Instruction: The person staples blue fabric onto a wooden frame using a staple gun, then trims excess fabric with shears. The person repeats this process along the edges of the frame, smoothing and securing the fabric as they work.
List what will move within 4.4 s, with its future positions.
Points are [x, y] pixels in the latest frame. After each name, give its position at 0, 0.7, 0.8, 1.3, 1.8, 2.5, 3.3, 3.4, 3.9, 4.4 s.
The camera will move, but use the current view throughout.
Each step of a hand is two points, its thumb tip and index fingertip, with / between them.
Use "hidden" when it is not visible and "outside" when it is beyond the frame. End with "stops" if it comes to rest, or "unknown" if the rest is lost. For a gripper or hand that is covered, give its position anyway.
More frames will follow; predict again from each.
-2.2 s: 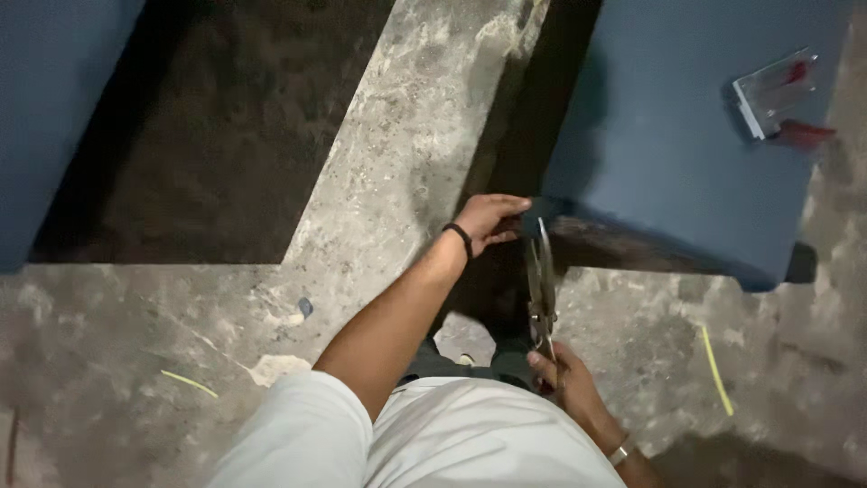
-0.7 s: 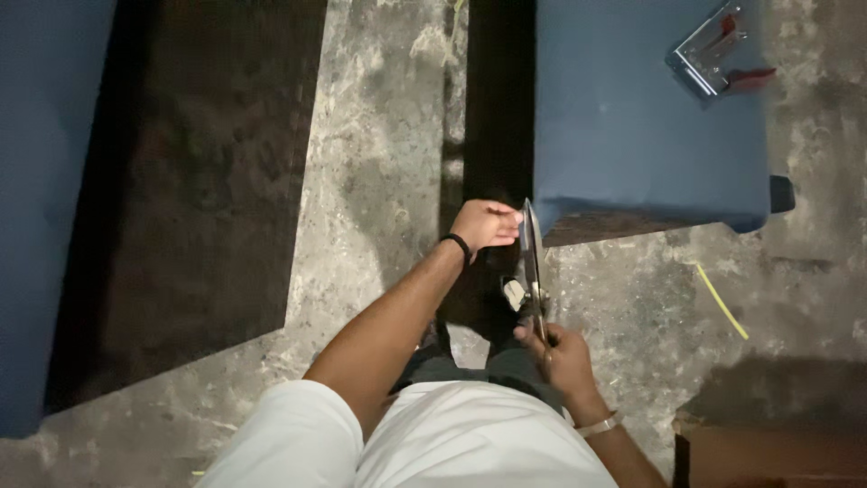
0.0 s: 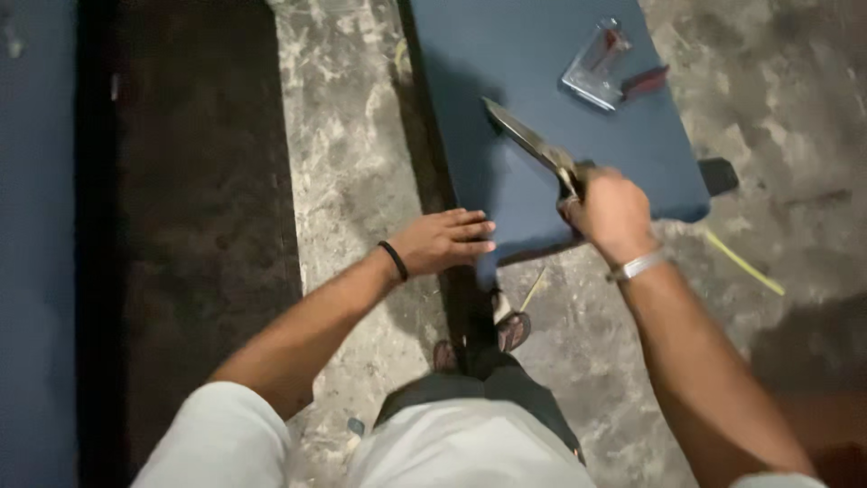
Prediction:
staple gun with red handle: [604, 68] [604, 68] [604, 68] [604, 68] [604, 68] [604, 68] [611, 60] [618, 70] [646, 339] [418, 294]
blue upholstery fabric: [555, 129] [515, 62] [517, 55] [518, 53] [524, 59] outside outside outside outside [533, 81]
blue fabric scrap: hidden [509, 280] [515, 308] [486, 317] stops
left hand: [471, 255]/[493, 245] [479, 257]/[497, 252] [480, 257]/[496, 252] [476, 243]/[492, 248] [473, 252]/[485, 252] [476, 263]/[485, 248] [482, 264]/[485, 256] stops
right hand: [562, 198]/[579, 179] [505, 268]/[494, 264] [501, 268]/[493, 265] [494, 254]/[486, 254] [494, 257]/[484, 257] [487, 249]/[478, 238] [620, 106]/[601, 62] [618, 113]/[614, 73] [617, 333]/[623, 332] [437, 317]/[441, 285]

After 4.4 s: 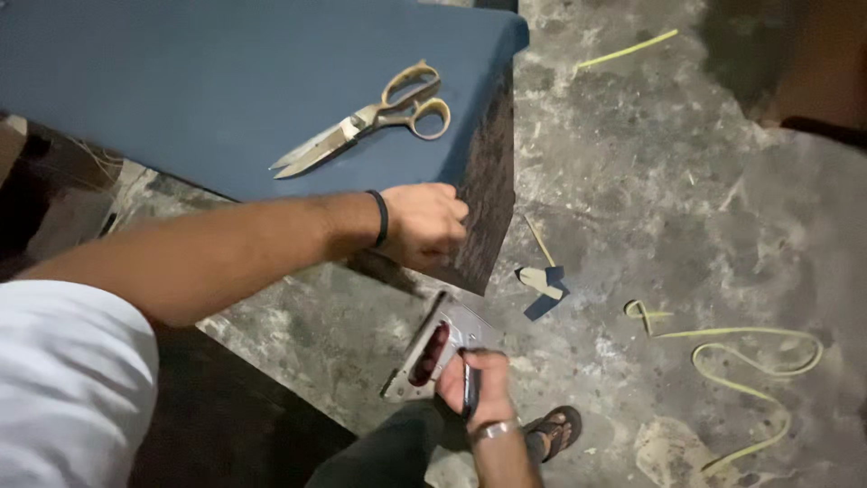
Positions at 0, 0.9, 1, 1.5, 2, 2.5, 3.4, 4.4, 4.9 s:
staple gun with red handle: [433, 352] [392, 290] [390, 291] [388, 291] [387, 294] [384, 291] [416, 308] [394, 305] [429, 310]
blue upholstery fabric: [257, 88] [279, 97] [277, 95] [276, 92] [276, 97] [274, 92] [262, 108] stops
left hand: [441, 260]/[432, 250] [443, 255]/[430, 237] [442, 253]/[431, 235] [442, 253]/[429, 235] [446, 249]/[429, 237] [444, 244]/[430, 234] [404, 253]/[428, 207] [385, 254]/[422, 215] [395, 217]/[404, 172]
right hand: [471, 350]/[444, 321] [429, 287]/[398, 276] [423, 283]/[394, 277] [418, 280]/[396, 281] [425, 286]/[404, 278] [426, 280]/[395, 276] [443, 321]/[428, 292] [429, 285]/[403, 280] [442, 284]/[434, 307]

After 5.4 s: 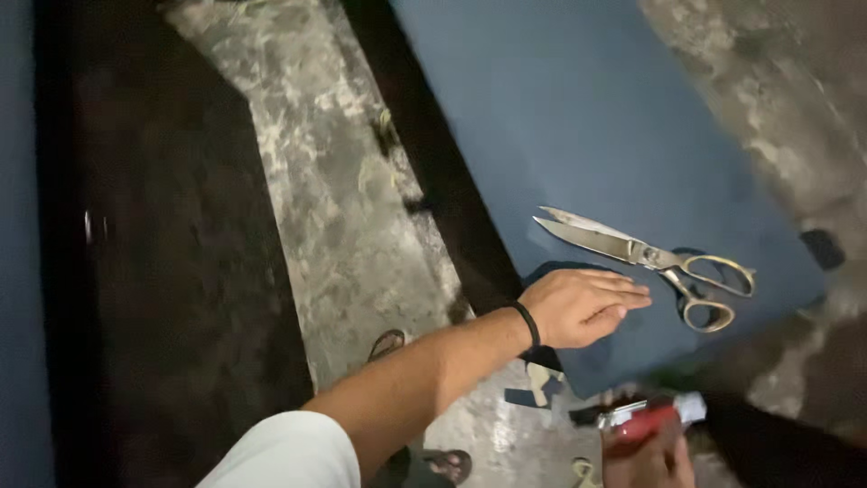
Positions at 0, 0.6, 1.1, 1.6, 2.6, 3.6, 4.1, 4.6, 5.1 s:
staple gun with red handle: [643, 418] [681, 404] [714, 390] [695, 393] [716, 401] [663, 401] [647, 386] [629, 395] [630, 400]
left hand: [628, 314]/[652, 302] [648, 334]/[664, 295] [669, 348]/[678, 296] [664, 341]/[678, 295] [660, 352]/[686, 317] [658, 386]/[702, 327] [652, 381]/[699, 326] [666, 337]/[663, 309] [659, 339]/[657, 312]
right hand: [679, 446]/[657, 410] [667, 385]/[666, 368] [688, 374]/[713, 358] [654, 378]/[684, 372] [678, 374]/[713, 365] [641, 432]/[668, 379] [637, 415]/[633, 387] [619, 425]/[630, 388] [619, 430]/[619, 403]

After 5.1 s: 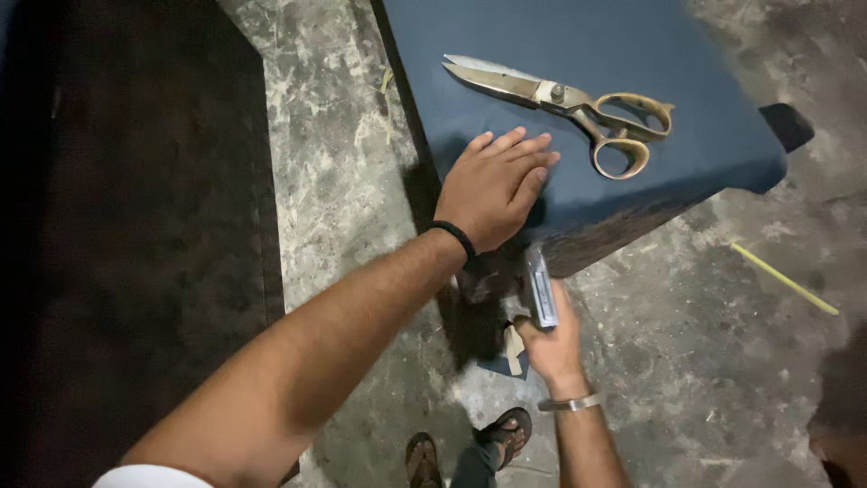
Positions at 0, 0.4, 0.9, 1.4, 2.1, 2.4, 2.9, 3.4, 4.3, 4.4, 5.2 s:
staple gun with red handle: [539, 287] [536, 280] [709, 286] [773, 222] [713, 224] [736, 209] [692, 237] [675, 239] [670, 240] [655, 229] [611, 252]
blue upholstery fabric: [569, 81] [569, 81] [569, 81] outside outside [561, 5] [533, 0] [518, 51] stops
left hand: [540, 170]/[550, 155] [569, 206]/[575, 141] [624, 139]/[624, 87] [748, 165]/[760, 160] [766, 175]/[785, 142] [748, 174]/[791, 114] [748, 176]/[786, 118] [766, 166]/[793, 108] [665, 204]/[729, 158] [664, 206]/[730, 157] [610, 207]/[655, 164]
right hand: [526, 320]/[527, 289] [527, 309]/[531, 294] [746, 296]/[708, 273] [747, 192]/[755, 193] [686, 208]/[697, 196] [720, 211]/[734, 189] [683, 267]/[688, 242] [669, 276]/[678, 262] [672, 265]/[689, 252] [655, 259]/[671, 254] [617, 286]/[634, 263]

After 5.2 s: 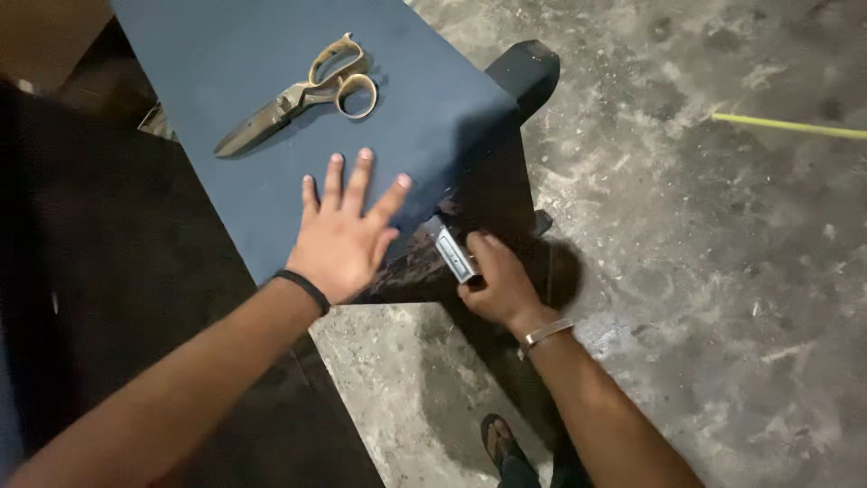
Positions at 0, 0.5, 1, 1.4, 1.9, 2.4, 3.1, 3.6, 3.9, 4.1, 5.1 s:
staple gun with red handle: [451, 249] [432, 262] [407, 274] [403, 287] [431, 277] [492, 302] [728, 227] hidden hidden hidden outside
left hand: [393, 229]/[407, 175] [397, 231]/[413, 182] [355, 209]/[373, 175] [356, 210]/[374, 178] [352, 209]/[372, 180] [352, 208]/[370, 179] [351, 162]/[324, 125] [293, 14]/[247, 13] outside/[219, 8] outside outside
right hand: [471, 278]/[476, 250] [445, 293]/[462, 280] [417, 309]/[432, 283] [414, 326]/[420, 306] [445, 311]/[448, 268] [499, 333]/[508, 305] [725, 270]/[729, 232] [760, 6]/outside unknown

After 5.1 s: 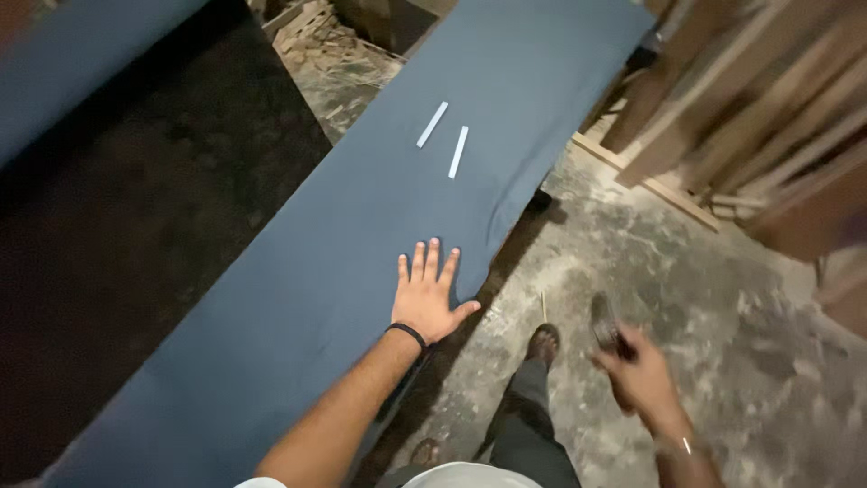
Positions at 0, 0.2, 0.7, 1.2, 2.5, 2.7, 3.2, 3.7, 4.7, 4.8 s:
staple gun with red handle: [610, 329] [590, 167] [570, 35] stops
strip of staples: [458, 152] [458, 152] [431, 146] [273, 319] stops
strip of staples: [432, 123] [432, 123] [429, 134] [263, 316] stops
blue upholstery fabric: [366, 237] [366, 237] [366, 237] [413, 243] [412, 244] [435, 263] [500, 201] [408, 242] [379, 229] [380, 225]
left hand: [476, 301]/[450, 246] [490, 222]/[456, 185] [436, 155]/[423, 138] [413, 236]/[384, 229] [372, 209]/[361, 213] [247, 235]/[243, 254] [432, 51]/[428, 26] [544, 146]/[534, 113] [555, 165]/[553, 118] [556, 164]/[553, 118]
right hand: [592, 353]/[608, 332] [582, 189]/[598, 150] [557, 61]/[567, 19] [561, 157]/[539, 143] [564, 173]/[560, 160] [572, 176]/[558, 162] [563, 169]/[561, 158] [564, 169]/[563, 156] [581, 91]/[597, 70] [569, 73]/[585, 27]

